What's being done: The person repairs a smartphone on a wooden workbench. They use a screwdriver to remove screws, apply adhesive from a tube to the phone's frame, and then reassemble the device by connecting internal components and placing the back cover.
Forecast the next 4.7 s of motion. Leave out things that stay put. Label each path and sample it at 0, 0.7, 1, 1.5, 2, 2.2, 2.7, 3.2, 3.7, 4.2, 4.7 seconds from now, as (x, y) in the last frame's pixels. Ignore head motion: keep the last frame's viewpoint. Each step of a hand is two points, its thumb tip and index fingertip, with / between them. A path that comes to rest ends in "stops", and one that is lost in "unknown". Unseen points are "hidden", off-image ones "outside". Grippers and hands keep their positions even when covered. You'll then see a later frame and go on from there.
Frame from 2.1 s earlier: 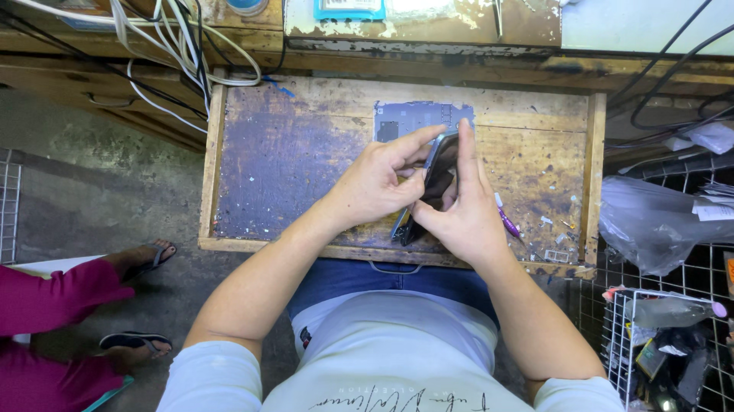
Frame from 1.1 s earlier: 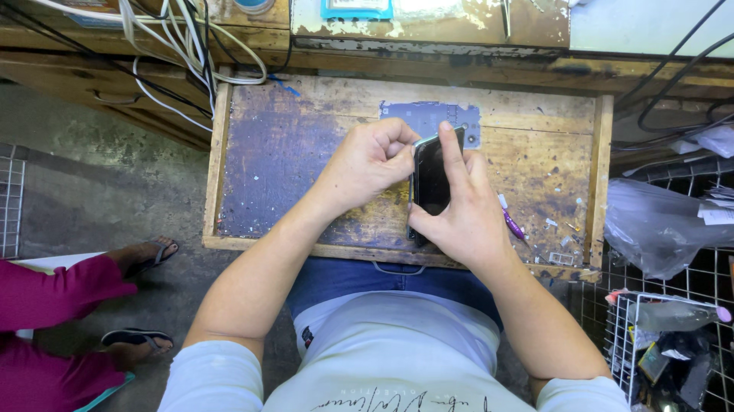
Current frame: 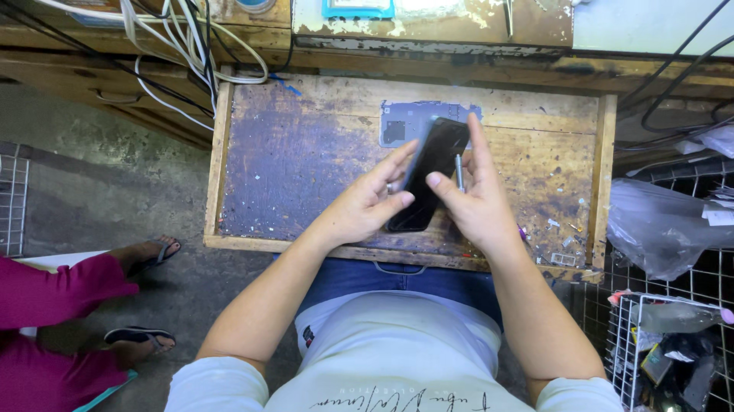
black smartphone body: (428, 174) (422, 165) (424, 169) (426, 192) (428, 189) (426, 177) (418, 178) (409, 187) (407, 190) (398, 190) (397, 197)
light blue phone midframe: (427, 174) (422, 165) (424, 169) (426, 192) (428, 189) (426, 177) (412, 178) (412, 184) (409, 188) (398, 194) (397, 197)
silver precision screwdriver: (460, 174) (470, 175) (476, 177) (478, 194) (482, 185) (484, 175) (437, 227) (440, 228) (434, 233) (448, 228) (508, 186)
left hand: (408, 199)/(414, 143) (424, 212)/(399, 127) (421, 216)/(404, 133) (411, 234)/(416, 157) (415, 228)/(420, 149) (413, 221)/(414, 142) (411, 199)/(402, 117) (402, 207)/(402, 117) (401, 197)/(404, 121) (382, 194)/(402, 123) (369, 188)/(417, 137)
right hand: (431, 180)/(473, 115) (447, 178)/(451, 149) (459, 174)/(464, 148) (475, 208)/(459, 180) (473, 201)/(457, 170) (470, 187)/(454, 157) (405, 233)/(420, 198) (416, 229)/(421, 219) (412, 236)/(417, 227) (430, 224)/(428, 204) (518, 190)/(532, 176)

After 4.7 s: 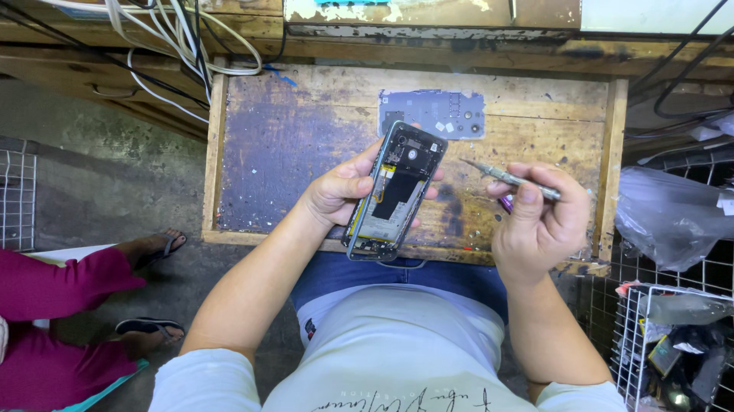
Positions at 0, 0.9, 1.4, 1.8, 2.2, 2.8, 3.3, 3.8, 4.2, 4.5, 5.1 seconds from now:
black smartphone body: (396, 192) (399, 196) (404, 198) (399, 199) (393, 201) (389, 198) (382, 191) stops
light blue phone midframe: (396, 192) (401, 197) (405, 203) (400, 201) (395, 203) (389, 198) (382, 191) stops
silver precision screwdriver: (513, 181) (491, 189) (483, 176) (484, 177) (484, 185) (474, 181) (469, 171) (462, 174) (460, 176) (460, 181) (458, 182)
left hand: (366, 184)/(417, 129) (376, 189)/(424, 140) (397, 207)/(423, 142) (386, 198)/(423, 143) (381, 193)/(419, 143) (383, 172)/(422, 167) (384, 148)/(427, 172) (385, 152)/(426, 181) stops
right hand: (524, 185)/(538, 170) (494, 191)/(509, 180) (482, 175)/(488, 175) (480, 181)/(481, 170) (472, 182)/(474, 174) (466, 185)/(479, 175) (459, 172)/(488, 157) (456, 184)/(472, 163) (452, 181)/(465, 168) (454, 182)/(465, 168) (453, 185)/(471, 169)

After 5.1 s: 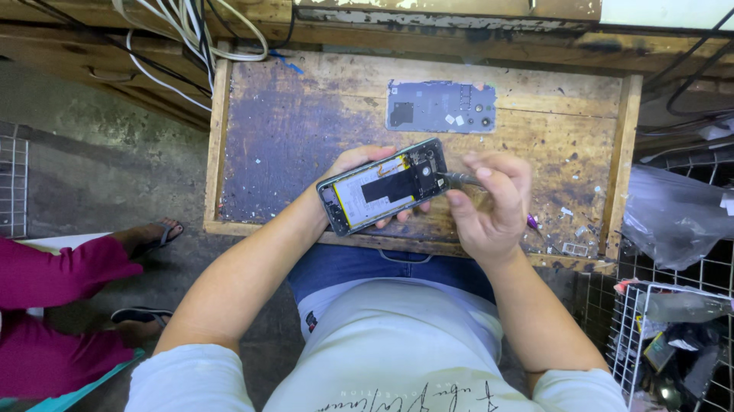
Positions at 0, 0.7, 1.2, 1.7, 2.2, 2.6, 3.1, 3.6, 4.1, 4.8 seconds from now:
black smartphone body: (383, 187) (386, 187) (385, 179) (363, 168) (364, 167) (398, 176) (394, 174) (394, 175) (390, 175) (380, 177)
light blue phone midframe: (383, 187) (386, 187) (387, 179) (364, 168) (365, 167) (413, 181) (438, 183) (438, 186) (484, 179) (530, 150)
silver precision screwdriver: (468, 179) (500, 183) (531, 128) (487, 86) (485, 84) (490, 154) (500, 168) (498, 170) (571, 178) (617, 175)
left hand: (388, 145)/(430, 173) (388, 148)/(433, 174) (384, 161)/(418, 137) (358, 148)/(402, 134) (356, 147)/(401, 132) (417, 181)/(420, 111) (410, 163)/(415, 113) (396, 153)/(417, 119) (381, 156)/(414, 129) (383, 187)/(415, 152)
right hand: (463, 181)/(484, 166) (485, 186)/(533, 170) (521, 128)/(569, 106) (469, 93)/(485, 78) (464, 89)/(470, 83) (454, 137)/(451, 121) (464, 144)/(464, 113) (464, 148)/(469, 120) (534, 149)/(540, 130) (593, 145)/(596, 139)

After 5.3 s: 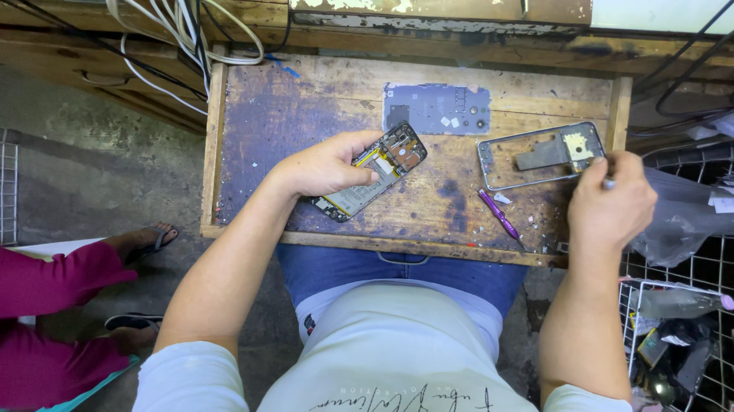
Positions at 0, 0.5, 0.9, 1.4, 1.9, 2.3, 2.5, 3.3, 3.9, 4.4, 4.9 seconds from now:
black smartphone body: (369, 172) (365, 173) (360, 182) (348, 176) (339, 177) (340, 179) (340, 179) (387, 175) (417, 164) (414, 161) (404, 156)
silver precision screwdriver: (608, 183) (517, 206) (472, 195) (474, 192) (467, 162) (439, 200) (436, 200) (528, 179) (499, 228) (482, 217) (489, 225)
purple precision screwdriver: (500, 216) (500, 216) (500, 216) (500, 216) (500, 216) (500, 216) (500, 216) (500, 216) (500, 216) (481, 209) (488, 215)
left hand: (376, 182)/(401, 154) (370, 178)/(393, 140) (366, 184)/(399, 148) (355, 181)/(378, 149) (346, 182)/(368, 150) (347, 182)/(368, 147) (348, 183)/(369, 149) (393, 179)/(418, 144) (416, 166)/(428, 133) (413, 163)/(422, 128) (404, 156)/(410, 121)
right hand: (604, 168)/(608, 159) (510, 175)/(508, 165) (465, 177)/(464, 175) (456, 174)/(459, 165) (452, 140)/(455, 137) (421, 194)/(419, 185) (421, 194)/(423, 189) (515, 144)/(517, 119) (490, 225)/(493, 202) (475, 220)/(480, 196) (486, 230)/(485, 205)

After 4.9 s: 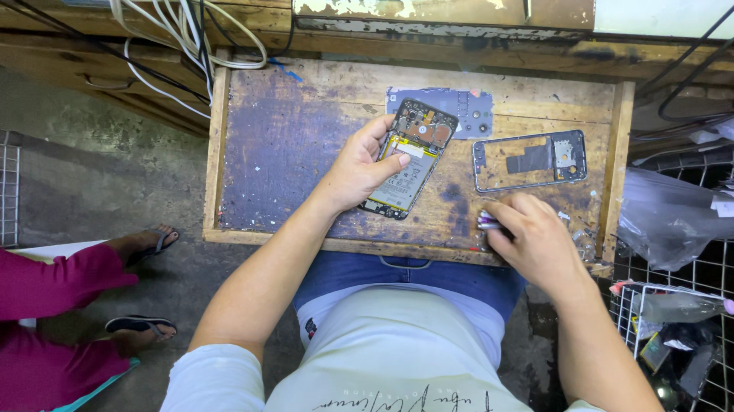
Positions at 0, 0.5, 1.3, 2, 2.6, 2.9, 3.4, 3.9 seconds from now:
black smartphone body: (408, 159) (408, 155) (374, 125) (365, 127) (372, 128) (371, 127) (374, 131) (374, 133)
light blue phone midframe: (529, 160) (529, 160) (451, 167) (434, 162) stops
silver precision screwdriver: (493, 227) (527, 199) (432, 205) (513, 214) (526, 249) (525, 246) (540, 130) (581, 132)
purple precision screwdriver: (493, 217) (530, 243) (530, 243) (530, 243) (520, 249) (517, 249) (531, 130) (520, 135)
left hand: (408, 159)/(414, 124) (408, 157)/(413, 122) (374, 125)/(370, 83) (367, 122)/(360, 81) (373, 126)/(368, 84) (372, 127)/(367, 85) (376, 130)/(371, 88) (374, 131)/(370, 90)
right hand: (490, 232)/(489, 207) (523, 202)/(521, 185) (440, 205)/(438, 194) (509, 218)/(506, 202) (530, 259)/(519, 238) (525, 258)/(523, 245) (528, 130)/(536, 129) (569, 132)/(580, 131)

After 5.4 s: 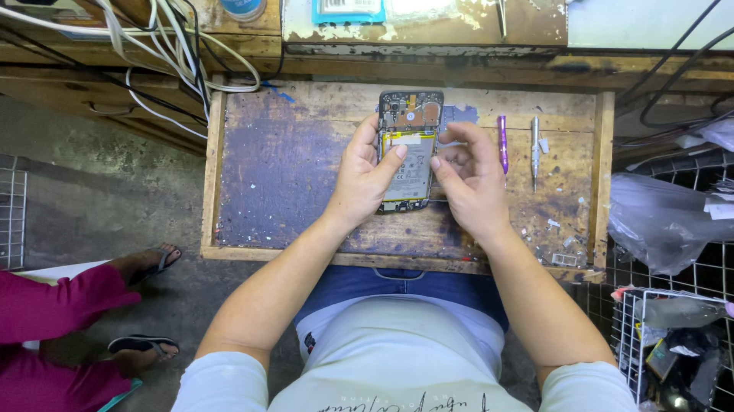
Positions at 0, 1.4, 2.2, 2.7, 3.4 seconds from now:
left hand: (406, 149)/(402, 113) (377, 144)/(416, 119) (365, 137)/(406, 124) (358, 132)/(406, 122) (354, 132)/(408, 119)
right hand: (433, 163)/(443, 129) (434, 150)/(430, 137) (421, 145)/(418, 130) (422, 146)/(421, 127) (426, 148)/(425, 128)

